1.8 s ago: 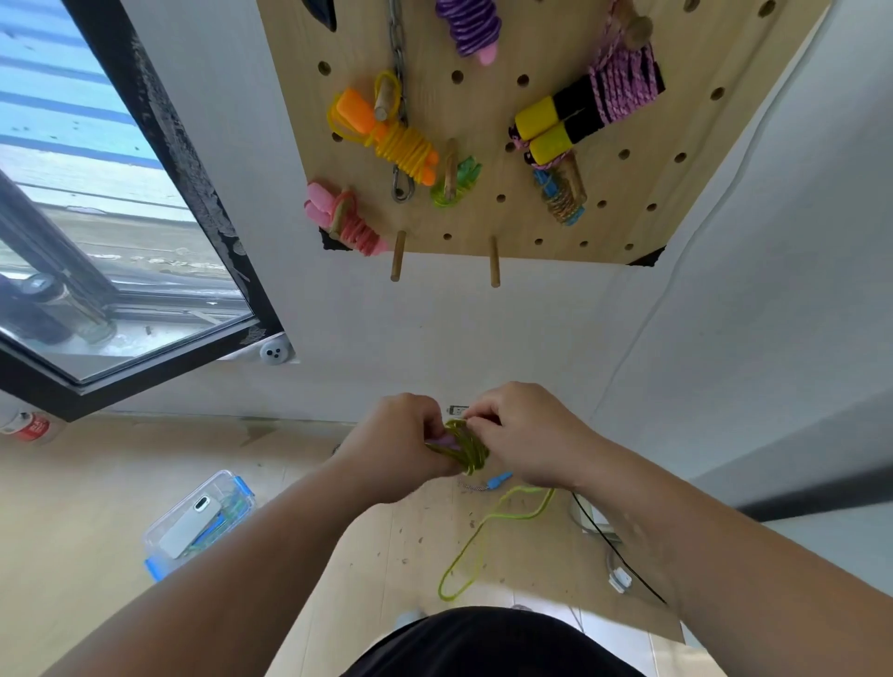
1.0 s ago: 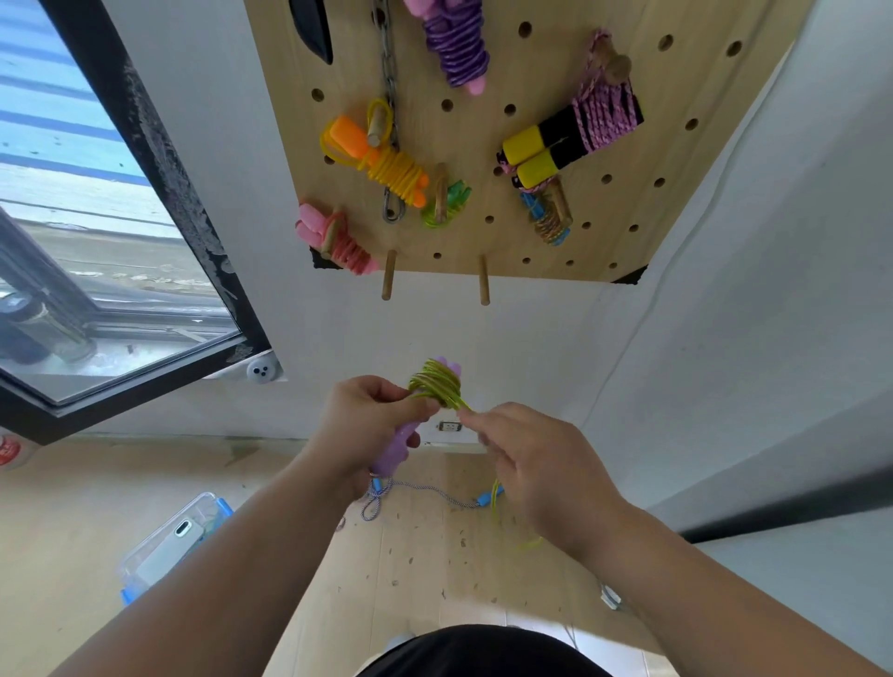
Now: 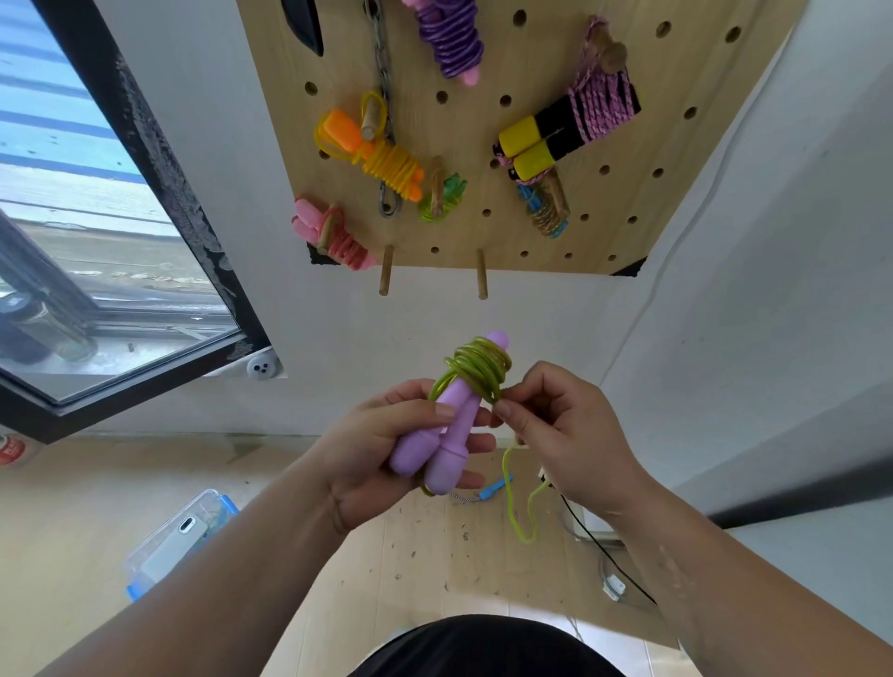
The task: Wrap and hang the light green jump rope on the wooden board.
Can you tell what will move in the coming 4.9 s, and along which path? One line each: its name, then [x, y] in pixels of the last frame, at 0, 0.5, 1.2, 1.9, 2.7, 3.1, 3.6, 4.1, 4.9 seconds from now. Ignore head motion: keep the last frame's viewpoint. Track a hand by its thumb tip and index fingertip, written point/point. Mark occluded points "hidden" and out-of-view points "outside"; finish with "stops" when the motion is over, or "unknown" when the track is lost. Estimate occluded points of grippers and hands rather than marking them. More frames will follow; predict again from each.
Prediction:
light green jump rope with lilac handles: [460, 399] [462, 415] [490, 521] [453, 423] [481, 391] [495, 440] [502, 503] [469, 426] [500, 390]
left hand: [456, 421]/[471, 401] [454, 414]/[487, 425] [480, 527]/[454, 521] [457, 427]/[423, 438] [462, 382]/[472, 385] [484, 440]/[456, 433] [487, 502]/[473, 495] [449, 421]/[434, 424] [480, 384]/[480, 393]
right hand: [498, 409]/[515, 415] [488, 436]/[493, 444] [475, 478]/[479, 480] [473, 425]/[481, 449] [522, 415]/[524, 420] [514, 455]/[514, 474] [487, 458]/[498, 468] [502, 433]/[498, 434] [518, 428]/[532, 436]

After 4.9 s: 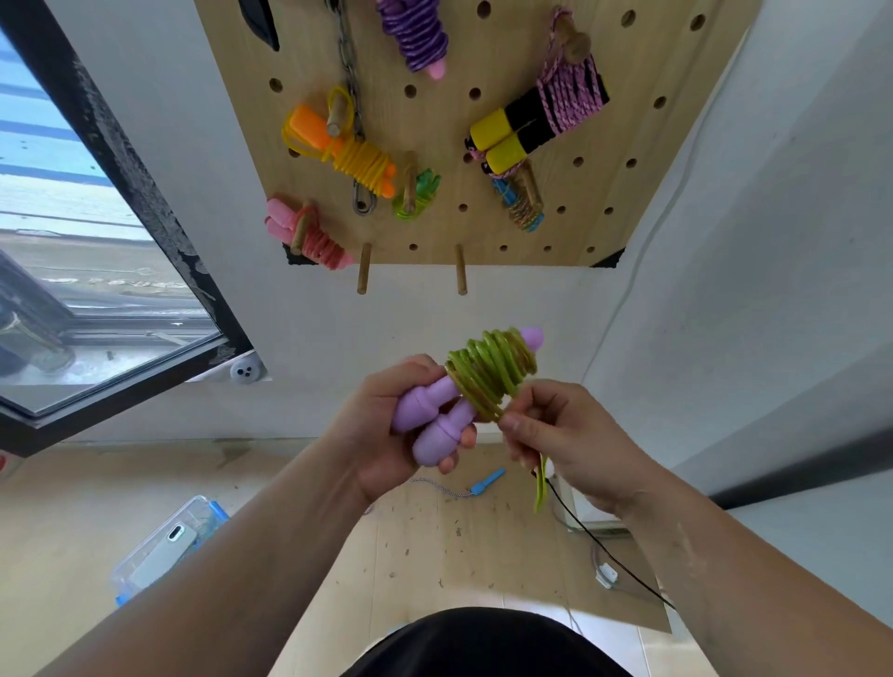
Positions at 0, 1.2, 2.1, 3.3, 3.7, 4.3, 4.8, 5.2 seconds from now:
light green jump rope with lilac handles: [473, 385] [471, 442] [480, 373] [476, 411] [468, 423] [483, 428] [477, 409] [483, 420]
left hand: [453, 381]/[453, 389] [448, 441]/[439, 436] [457, 371]/[480, 377] [476, 373]/[494, 381] [449, 371]/[495, 389] [499, 415]/[483, 412] [498, 403]/[478, 389] [481, 367]/[468, 409]
right hand: [492, 423]/[506, 430] [458, 405]/[464, 425] [489, 410]/[497, 403] [534, 385]/[509, 381] [513, 383]/[495, 408] [508, 353]/[503, 383] [502, 368]/[509, 368] [518, 353]/[516, 350]

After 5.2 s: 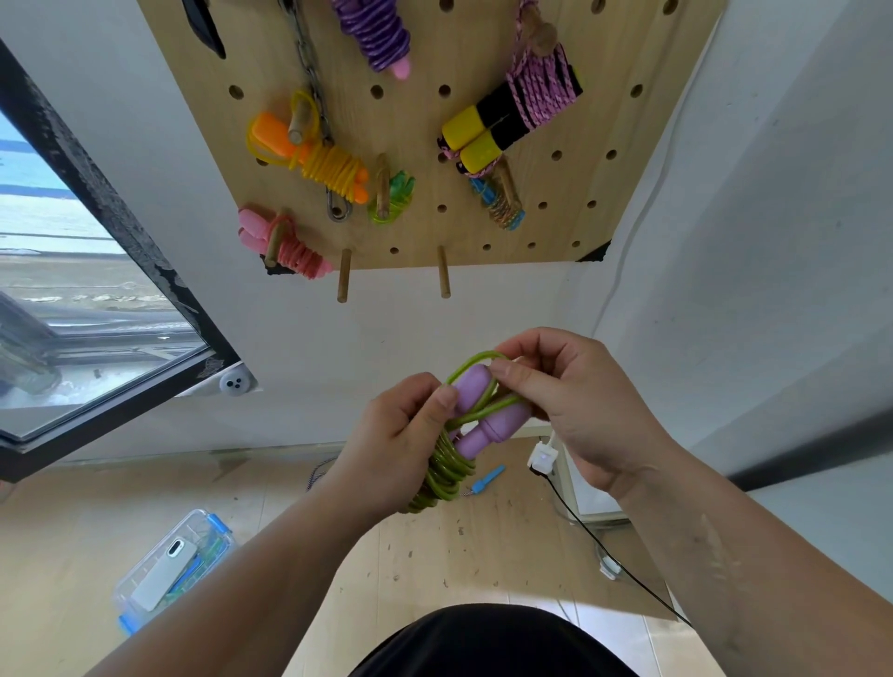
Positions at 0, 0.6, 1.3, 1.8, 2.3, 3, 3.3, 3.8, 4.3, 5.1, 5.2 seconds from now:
light green jump rope with lilac handles: [460, 436] [448, 428] [458, 439] [479, 437] [514, 423] [519, 417] [516, 404] [499, 448] [469, 455] [433, 480] [437, 480]
left hand: [456, 380]/[446, 424] [421, 380]/[454, 372] [459, 392]/[477, 371] [477, 407]/[484, 399] [451, 374]/[470, 379] [505, 407]/[508, 388] [504, 416]/[510, 370] [509, 424]/[494, 412] [489, 432]/[487, 423] [456, 428]/[471, 421] [448, 409]/[478, 413]
right hand: [494, 363]/[492, 361] [509, 381]/[489, 375] [500, 388]/[488, 374] [490, 400]/[494, 349] [519, 384]/[519, 356] [496, 411]/[499, 345] [496, 406]/[495, 352] [512, 426]/[497, 387] [495, 425]/[491, 409] [459, 408]/[450, 408] [463, 405]/[454, 406]

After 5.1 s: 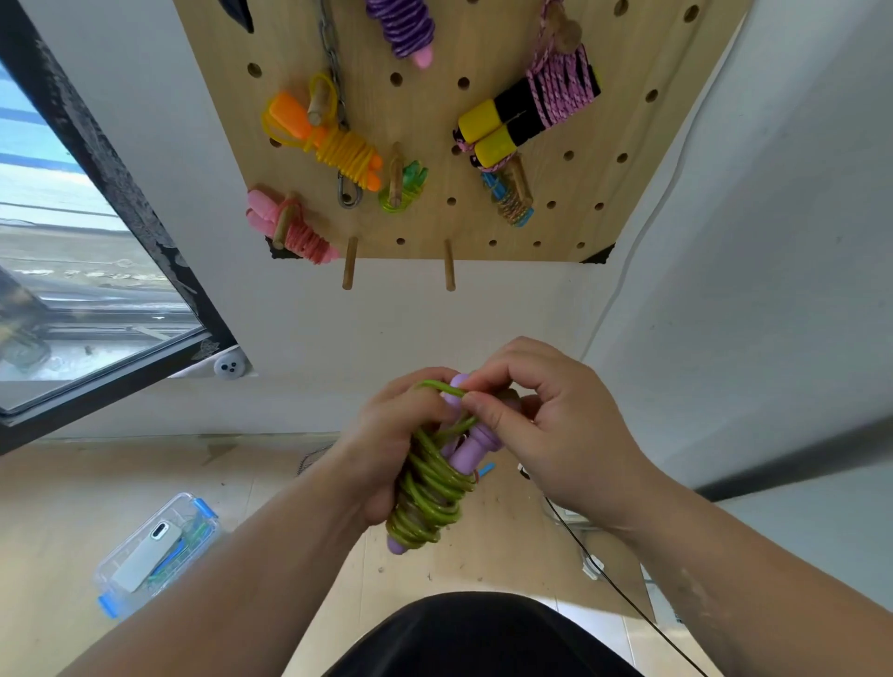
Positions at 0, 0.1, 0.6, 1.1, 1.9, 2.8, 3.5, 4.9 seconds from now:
light green jump rope with lilac handles: [440, 465] [444, 464] [444, 455] [422, 448] [391, 427] [361, 331] [352, 303] [360, 274]
left hand: [465, 415]/[477, 410] [459, 395]/[486, 401] [475, 336]/[464, 398] [453, 340]/[451, 391] [379, 366]/[376, 403] [340, 306]/[350, 310] [332, 288]/[340, 285] [293, 360]/[284, 361]
right hand: [469, 395]/[460, 394] [473, 392]/[464, 393] [439, 475]/[448, 421] [416, 460]/[428, 403] [384, 407]/[399, 377] [367, 302]/[368, 311] [364, 279]/[358, 282] [381, 341]/[390, 341]

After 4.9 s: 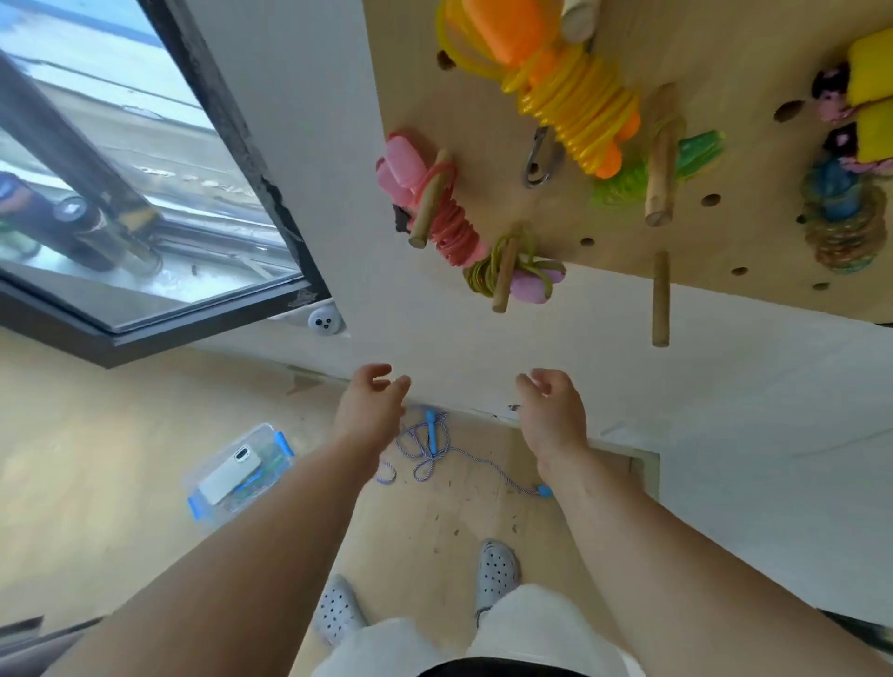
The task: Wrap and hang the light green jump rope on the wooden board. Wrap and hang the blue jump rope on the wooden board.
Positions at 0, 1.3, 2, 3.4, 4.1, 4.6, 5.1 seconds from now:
blue jump rope with striped cord: [437, 449] [427, 436] [411, 449] [622, 672] outside outside outside
left hand: [402, 377]/[389, 368] [435, 463]/[440, 445] [404, 440]/[398, 438] outside outside outside outside
right hand: [521, 373]/[528, 369] [449, 471]/[457, 456] [438, 484]/[439, 488] outside outside outside outside

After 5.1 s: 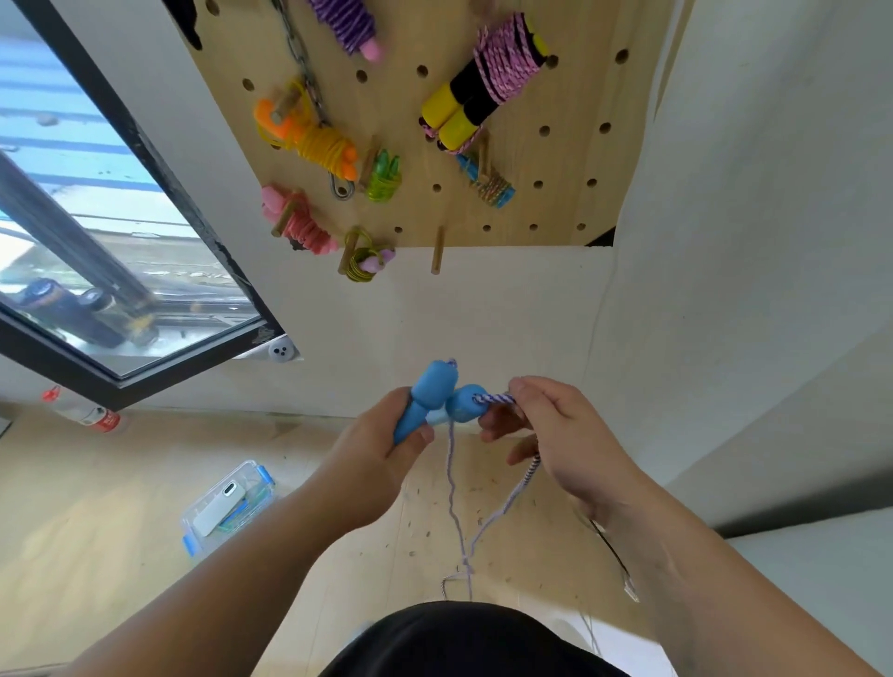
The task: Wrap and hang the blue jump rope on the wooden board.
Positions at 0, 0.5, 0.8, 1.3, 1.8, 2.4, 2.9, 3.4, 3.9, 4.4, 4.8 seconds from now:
blue jump rope with striped cord: [449, 408] [446, 415] [439, 434] [455, 431] [445, 432] [424, 459] [441, 426] [377, 396] [355, 393] [328, 408] [346, 421]
left hand: [428, 423]/[432, 416] [406, 443]/[441, 410] [421, 477]/[455, 433] [489, 463]/[461, 435] [479, 473]/[428, 402] [418, 519]/[441, 462] [425, 452]/[427, 394] [409, 407]/[404, 398] [392, 378]/[394, 368] [370, 384]/[355, 380] [387, 405]/[392, 400]
right hand: [516, 382]/[489, 409] [486, 395]/[474, 430] [488, 396]/[485, 447] [505, 372]/[463, 371] [496, 377]/[505, 422] [439, 430]/[432, 427] [467, 370]/[461, 420] [461, 383]/[449, 423] [397, 441]/[394, 433] [415, 468]/[421, 507] [417, 498]/[414, 488]

